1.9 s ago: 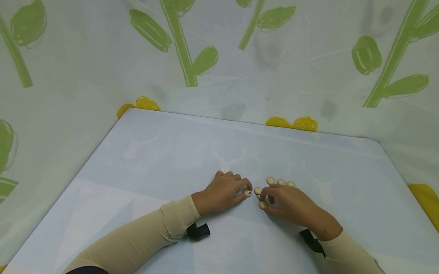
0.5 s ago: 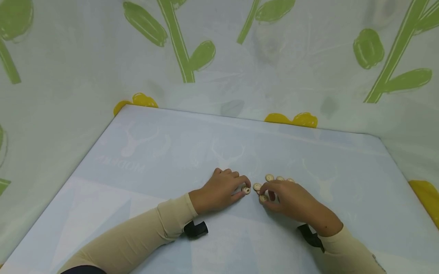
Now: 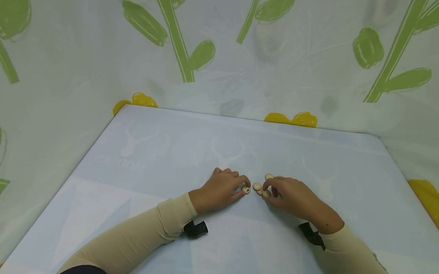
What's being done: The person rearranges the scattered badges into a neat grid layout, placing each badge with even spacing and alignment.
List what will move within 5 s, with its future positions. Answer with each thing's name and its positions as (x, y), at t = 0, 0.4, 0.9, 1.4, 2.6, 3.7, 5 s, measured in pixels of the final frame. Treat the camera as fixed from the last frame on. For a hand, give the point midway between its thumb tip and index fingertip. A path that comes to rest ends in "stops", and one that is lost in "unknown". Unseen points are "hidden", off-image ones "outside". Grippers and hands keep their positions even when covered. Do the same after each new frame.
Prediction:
round cream badge: (260, 192) (260, 192) (260, 192) (260, 192) (260, 191) (260, 193) (276, 197)
right hand: (264, 197) (266, 194) (268, 191) (268, 191) (262, 193) (259, 196) (274, 199)

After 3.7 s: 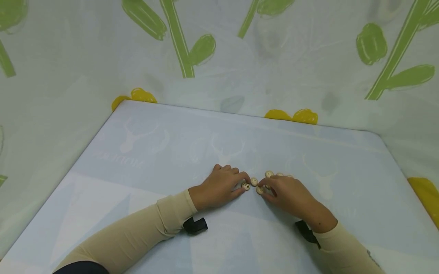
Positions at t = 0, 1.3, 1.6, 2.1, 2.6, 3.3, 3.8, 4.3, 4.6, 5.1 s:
round cream badge: (260, 190) (276, 194) (280, 196) (289, 196) (291, 200) (293, 201) (293, 202) (294, 201) (294, 201) hidden
right hand: (259, 193) (275, 197) (280, 198) (289, 198) (290, 202) (293, 204) (294, 204) (294, 205) (295, 204) (289, 197)

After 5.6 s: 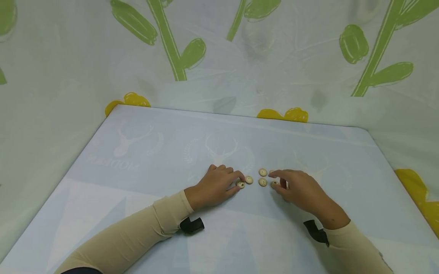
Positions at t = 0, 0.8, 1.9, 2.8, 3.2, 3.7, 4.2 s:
round cream badge: (249, 180) (250, 180) (248, 180) (251, 182) (255, 185) (265, 187) (270, 193)
right hand: (269, 183) (253, 181) (246, 183) (251, 184) (255, 188) (264, 190) (269, 195)

